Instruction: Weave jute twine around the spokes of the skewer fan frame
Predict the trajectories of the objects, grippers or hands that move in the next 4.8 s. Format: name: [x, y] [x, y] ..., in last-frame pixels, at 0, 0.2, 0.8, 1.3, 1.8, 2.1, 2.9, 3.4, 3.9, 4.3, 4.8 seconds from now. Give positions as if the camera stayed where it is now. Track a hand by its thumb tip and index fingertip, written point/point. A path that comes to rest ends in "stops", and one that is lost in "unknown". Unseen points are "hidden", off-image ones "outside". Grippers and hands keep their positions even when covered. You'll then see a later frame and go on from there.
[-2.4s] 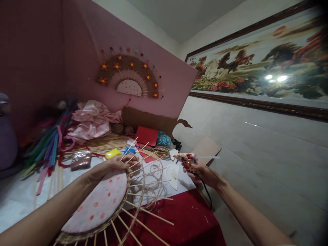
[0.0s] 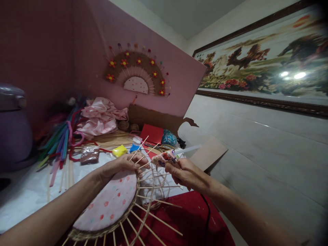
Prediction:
right hand: [165, 164]/[178, 180] [164, 163]/[175, 178] [162, 162]/[172, 176] [162, 162]/[173, 177] [163, 161]/[172, 176] [163, 160]/[172, 174] [163, 160]/[173, 175] [165, 157]/[169, 173] [167, 157]/[168, 172] [165, 158]/[167, 173] [163, 158]/[166, 174]

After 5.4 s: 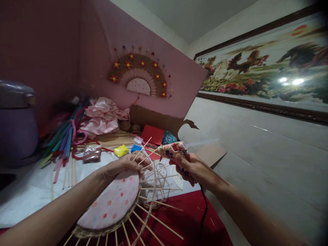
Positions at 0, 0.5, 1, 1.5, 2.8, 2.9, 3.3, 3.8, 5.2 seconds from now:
semicircular skewer fan frame with pink dotted center: [121, 204] [118, 198] [118, 197] [120, 200] [123, 202] stops
floral-patterned hot glue gun: [173, 151] [196, 159] [184, 178] stops
braided jute twine: [155, 179] [153, 176] [153, 174] [154, 174] [159, 172] stops
left hand: [141, 169]/[150, 163] [139, 163]/[147, 158] [139, 161]/[148, 156] [140, 165]/[148, 159] [143, 166]/[153, 160] stops
right hand: [177, 154]/[172, 166] [194, 167]/[192, 166] [184, 166]/[182, 162] [166, 147]/[164, 152] [156, 156]/[157, 157] [156, 156]/[157, 157] [155, 157]/[156, 158] [154, 157]/[155, 158] [152, 165]/[154, 160]

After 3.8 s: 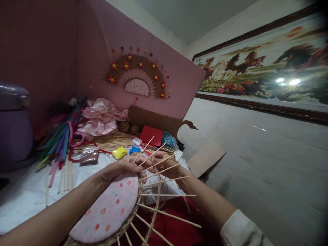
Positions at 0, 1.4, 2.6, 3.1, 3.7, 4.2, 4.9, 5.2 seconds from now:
right hand: [152, 159]/[153, 160] [151, 167]/[153, 162] [149, 163]/[151, 161] unknown

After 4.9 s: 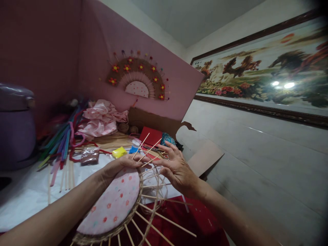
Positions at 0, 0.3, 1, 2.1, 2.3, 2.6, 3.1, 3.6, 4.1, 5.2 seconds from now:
semicircular skewer fan frame with pink dotted center: [122, 202] [123, 202] [122, 201] [118, 197] [117, 195] [116, 192] [117, 192] [114, 186] [114, 185] [120, 202]
braided jute twine: [157, 175] [157, 174] [156, 176] [153, 178] [152, 175] [150, 172] [151, 172] [144, 161] [145, 160] [153, 173]
left hand: [141, 164]/[150, 160] [141, 165]/[151, 160] [140, 165]/[148, 161] [135, 156]/[144, 151] [134, 156]/[143, 149] [133, 155]/[141, 150] [133, 156]/[141, 150] [129, 152]/[139, 146] [130, 151]/[139, 147] [143, 167]/[149, 165]
right hand: [158, 171]/[152, 163] [163, 166]/[153, 161] [199, 133]/[195, 137] [187, 150]/[188, 158] [178, 153]/[181, 155] [188, 148]/[190, 154] [199, 158]/[195, 157] [144, 148]/[139, 145] [137, 157]/[138, 146] [148, 154]/[148, 154]

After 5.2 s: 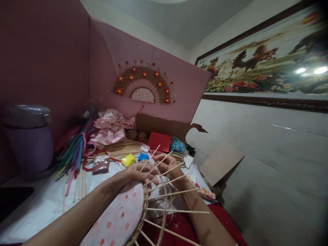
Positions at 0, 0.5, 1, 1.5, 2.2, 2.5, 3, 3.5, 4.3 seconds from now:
semicircular skewer fan frame with pink dotted center: [128, 215] [130, 219] [129, 218] [134, 227] [131, 225] [133, 221] [131, 215] [130, 207] [132, 204]
left hand: [150, 175]/[158, 174] [154, 182]/[162, 177] [154, 180]/[161, 177] [158, 189]/[165, 186] [158, 183]/[164, 182] [159, 178]/[162, 178] [156, 171]/[158, 173] [149, 163]/[148, 165] [145, 159]/[145, 154]
right hand: [156, 162]/[156, 160] [156, 163]/[157, 163] [171, 156]/[172, 150] [170, 155]/[170, 149] [151, 171]/[150, 165] [152, 172]/[152, 167] [156, 165]/[156, 163] stops

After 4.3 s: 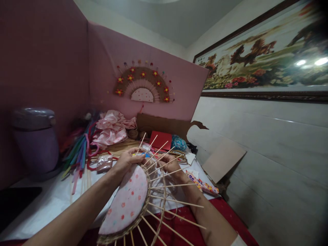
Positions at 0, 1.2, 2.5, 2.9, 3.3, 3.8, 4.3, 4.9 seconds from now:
semicircular skewer fan frame with pink dotted center: [137, 200] [137, 204] [135, 209] [135, 209] [134, 210] [131, 218] stops
braided jute twine: [162, 173] [161, 177] [160, 179] [160, 179] stops
left hand: [147, 156]/[147, 151] [145, 155]/[143, 162] [146, 162]/[140, 166] [147, 162]/[141, 166] [147, 161]/[143, 166] [147, 165]/[142, 170] stops

